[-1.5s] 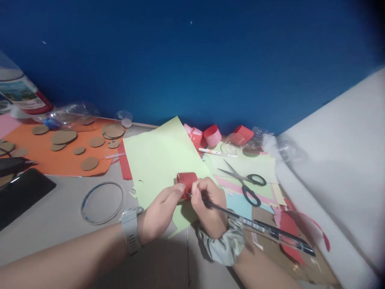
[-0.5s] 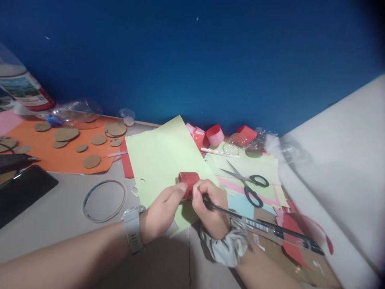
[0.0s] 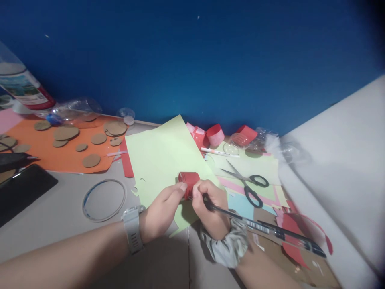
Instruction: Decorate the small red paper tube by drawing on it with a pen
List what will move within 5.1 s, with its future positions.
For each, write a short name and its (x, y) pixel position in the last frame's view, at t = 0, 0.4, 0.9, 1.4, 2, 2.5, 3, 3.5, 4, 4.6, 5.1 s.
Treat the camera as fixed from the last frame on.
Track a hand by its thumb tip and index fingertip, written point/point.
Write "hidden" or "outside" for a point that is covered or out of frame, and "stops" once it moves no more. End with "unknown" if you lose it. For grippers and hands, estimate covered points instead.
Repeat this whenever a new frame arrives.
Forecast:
small red paper tube with drawn eyes: (189, 183) (190, 186) (179, 175) (185, 181) (184, 182) (186, 182) (185, 184) (187, 187) (185, 184) (193, 172) (193, 174)
black pen: (259, 226) (254, 246) (225, 224) (238, 227) (232, 221) (233, 220) (233, 222) (233, 223) (233, 227) (226, 228) (227, 228)
left hand: (188, 183)/(195, 197) (180, 177)/(200, 190) (174, 183)/(193, 174) (194, 189)/(199, 181) (194, 192)/(198, 191) (196, 192)/(200, 196) (193, 188)/(198, 198) (190, 187)/(201, 195) (195, 190)/(201, 193) (189, 187)/(186, 186) (187, 182)/(188, 190)
right hand: (193, 190)/(201, 203) (211, 201)/(204, 207) (204, 181)/(198, 184) (216, 179)/(201, 180) (209, 177)/(206, 181) (214, 177)/(209, 187) (214, 178)/(209, 187) (212, 177)/(208, 186) (198, 176)/(192, 185) (199, 180)/(196, 190) (197, 178)/(194, 188)

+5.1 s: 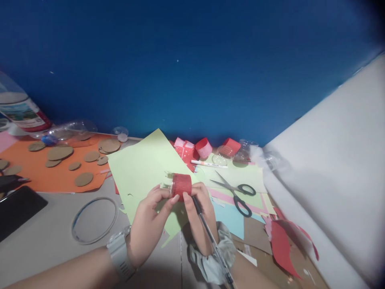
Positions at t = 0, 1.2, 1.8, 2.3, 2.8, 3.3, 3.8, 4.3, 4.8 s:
small red paper tube with drawn eyes: (182, 187) (178, 189) (181, 190) (174, 188) (181, 188) (182, 194) stops
black pen: (213, 239) (220, 238) (231, 228) (209, 243) (227, 238) (223, 242) (236, 245) (233, 233) (230, 227)
left hand: (177, 195)/(178, 203) (175, 192)/(171, 193) (180, 193)/(179, 201) (165, 183)/(170, 191) (182, 197)/(181, 196) (180, 196)/(183, 201) (181, 202)/(181, 213) (181, 202)/(177, 209) (180, 202)/(180, 215)
right hand: (185, 191)/(183, 201) (186, 190)/(186, 203) (189, 184)/(187, 196) (177, 195)/(179, 207) (190, 186)/(187, 197) (206, 194)/(199, 192) (188, 201)/(191, 210) (190, 194)/(191, 207) (186, 192)/(190, 205)

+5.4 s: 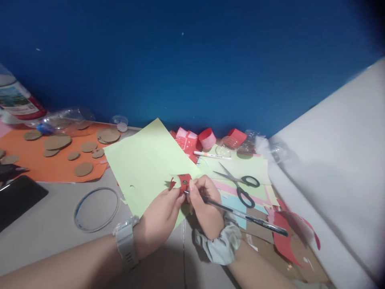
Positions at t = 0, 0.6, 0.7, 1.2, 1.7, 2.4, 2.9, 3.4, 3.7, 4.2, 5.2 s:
black pen: (235, 213) (235, 212) (235, 214) (237, 212) (237, 214) (244, 237) (238, 220) (236, 212) (237, 213) stops
right hand: (190, 182)/(195, 195) (190, 183)/(195, 196) (191, 183)/(196, 196) (190, 184)/(195, 198) (189, 185)/(195, 198) (192, 194)/(196, 204) (191, 186)/(195, 196) (193, 182)/(196, 196) (192, 183)/(196, 196) (192, 184)/(195, 197) (191, 187)/(195, 199)

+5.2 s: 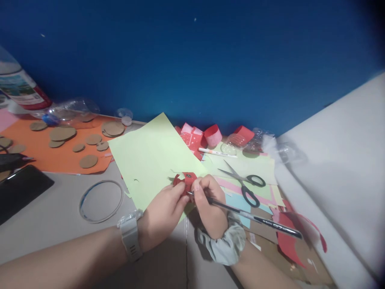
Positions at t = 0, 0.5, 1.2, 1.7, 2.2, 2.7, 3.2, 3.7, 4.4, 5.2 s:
black pen: (244, 214) (245, 215) (247, 221) (250, 228) (244, 214) stops

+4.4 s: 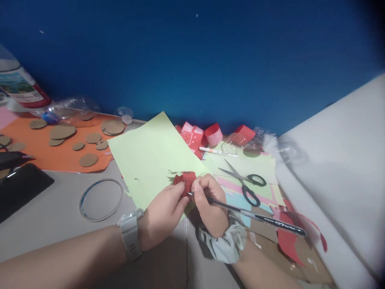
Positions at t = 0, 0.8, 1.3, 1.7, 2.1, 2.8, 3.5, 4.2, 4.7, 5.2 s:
black pen: (246, 213) (246, 211) (252, 231) (247, 216) (245, 212) (246, 212) (246, 213) (247, 217) (247, 215) (249, 222)

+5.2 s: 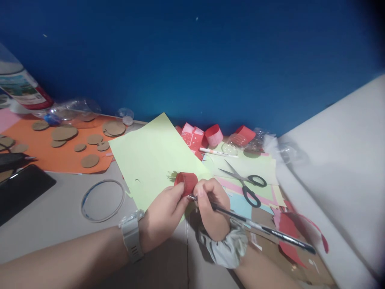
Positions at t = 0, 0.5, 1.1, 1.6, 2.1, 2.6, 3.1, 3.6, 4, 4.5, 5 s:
black pen: (250, 223) (252, 229) (249, 218) (248, 217) (249, 215) (250, 217) (249, 220) (251, 220) (258, 234) (250, 223) (249, 216)

